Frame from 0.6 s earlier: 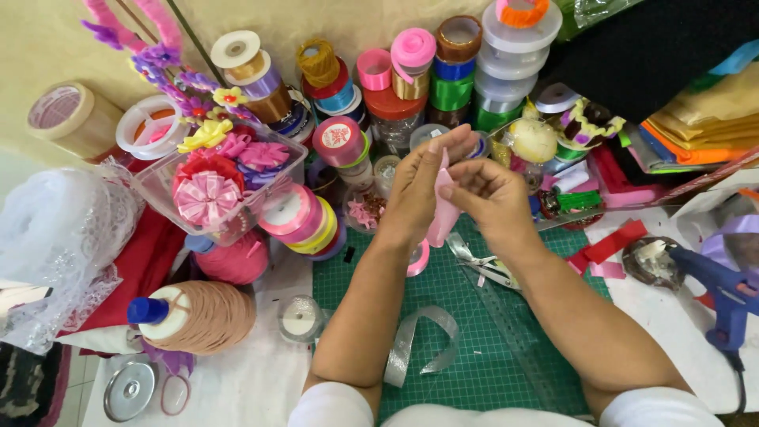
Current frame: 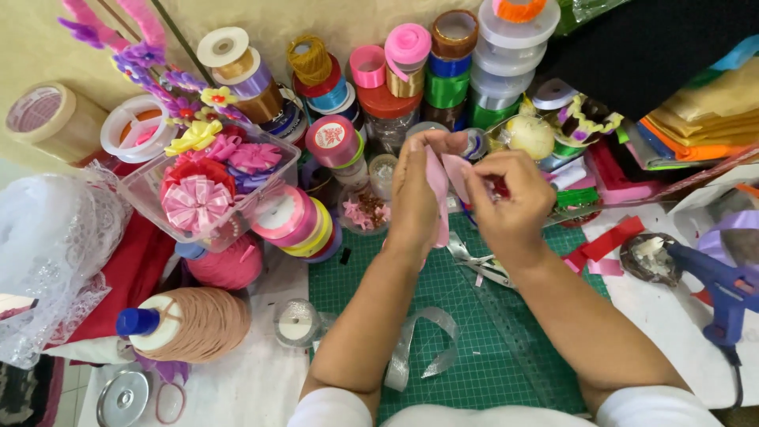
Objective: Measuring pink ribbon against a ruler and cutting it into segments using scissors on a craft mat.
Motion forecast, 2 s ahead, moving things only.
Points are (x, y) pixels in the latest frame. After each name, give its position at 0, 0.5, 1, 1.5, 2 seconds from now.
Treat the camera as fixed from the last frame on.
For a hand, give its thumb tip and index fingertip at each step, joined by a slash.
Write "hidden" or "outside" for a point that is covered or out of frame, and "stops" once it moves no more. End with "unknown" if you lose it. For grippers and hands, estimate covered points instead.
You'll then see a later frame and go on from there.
pink satin ribbon strip: (440, 196) (441, 183) (454, 183) (458, 193) (472, 200)
left hand: (415, 142)/(447, 135) (403, 149)/(422, 114) (419, 159)/(437, 105) (491, 176)/(487, 154) (497, 168)/(493, 167)
right hand: (463, 163)/(473, 174) (434, 183)/(445, 164) (454, 172)/(454, 163) (484, 160)/(482, 154) (491, 156)/(494, 144)

